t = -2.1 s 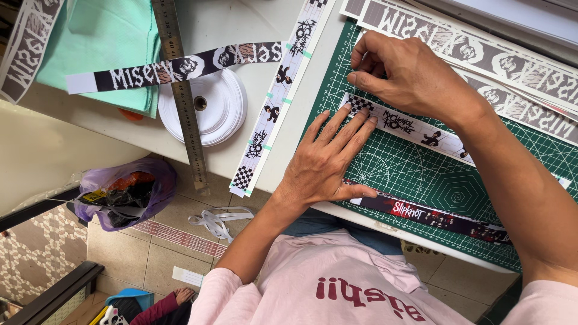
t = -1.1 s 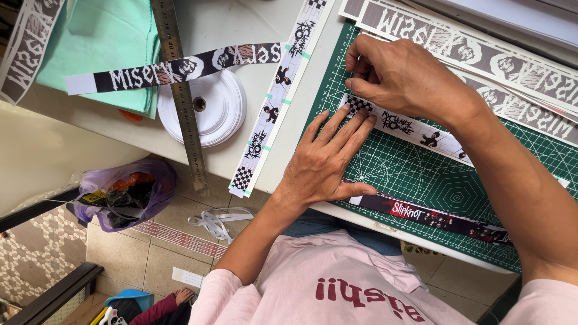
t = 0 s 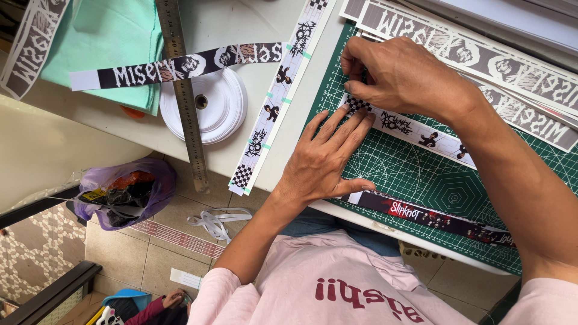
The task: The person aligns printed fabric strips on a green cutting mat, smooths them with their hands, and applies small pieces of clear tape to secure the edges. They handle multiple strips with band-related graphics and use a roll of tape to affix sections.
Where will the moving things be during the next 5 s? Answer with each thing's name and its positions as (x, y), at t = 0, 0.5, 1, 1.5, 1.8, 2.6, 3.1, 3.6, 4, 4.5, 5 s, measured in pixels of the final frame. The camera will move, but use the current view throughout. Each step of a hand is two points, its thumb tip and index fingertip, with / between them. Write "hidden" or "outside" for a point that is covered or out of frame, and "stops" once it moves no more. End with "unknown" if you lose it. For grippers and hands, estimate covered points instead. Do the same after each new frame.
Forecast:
left hand: (379, 191)/(366, 119) (378, 190)/(366, 119) (377, 189)/(365, 119) (377, 189)/(366, 119) (378, 188)/(366, 119) (375, 184)/(365, 117) stops
right hand: (352, 84)/(354, 70) (349, 88)/(354, 72) (349, 93)/(351, 71) (347, 93)/(350, 69) (348, 92)/(349, 68) (346, 95)/(355, 69) (349, 90)/(357, 62) (348, 89)/(356, 59) (343, 94)/(354, 62) (347, 86)/(357, 60) (344, 90)/(356, 57)

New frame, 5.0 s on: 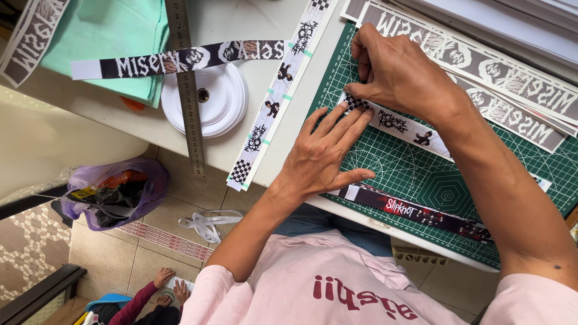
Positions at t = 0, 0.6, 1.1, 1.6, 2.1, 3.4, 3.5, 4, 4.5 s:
small piece of clear tape: hidden hidden hidden hidden hidden hidden hidden (465, 191) (451, 188)
left hand: (377, 177)/(366, 113) (378, 177)/(367, 113) (377, 175)/(367, 113) (377, 176)/(367, 114) (378, 173)/(367, 112) (397, 153)/(391, 103) (390, 145)/(389, 103) (445, 214)/(470, 169) (438, 208)/(467, 174)
right hand: (347, 89)/(359, 56) (349, 88)/(359, 54) (350, 88)/(361, 54) (349, 91)/(360, 55) (350, 86)/(365, 63) (457, 189)/(479, 173) (458, 190)/(479, 174) (473, 197)/(480, 184) (452, 194)/(476, 182)

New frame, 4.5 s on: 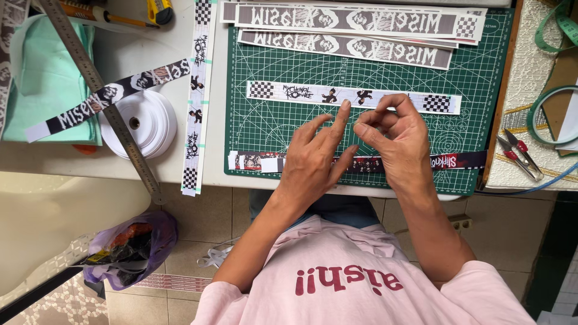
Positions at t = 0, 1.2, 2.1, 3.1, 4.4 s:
small piece of clear tape: (358, 123) (342, 56) (335, 59) (335, 60) (337, 68)
left hand: (355, 146)/(346, 102) (378, 156)/(358, 104) (380, 154)/(358, 99) (380, 153)/(359, 100) (383, 160)/(361, 98)
right hand: (360, 128)/(377, 109) (342, 60)/(358, 65) (336, 64)/(354, 66) (332, 65)/(347, 65) (336, 71)/(348, 64)

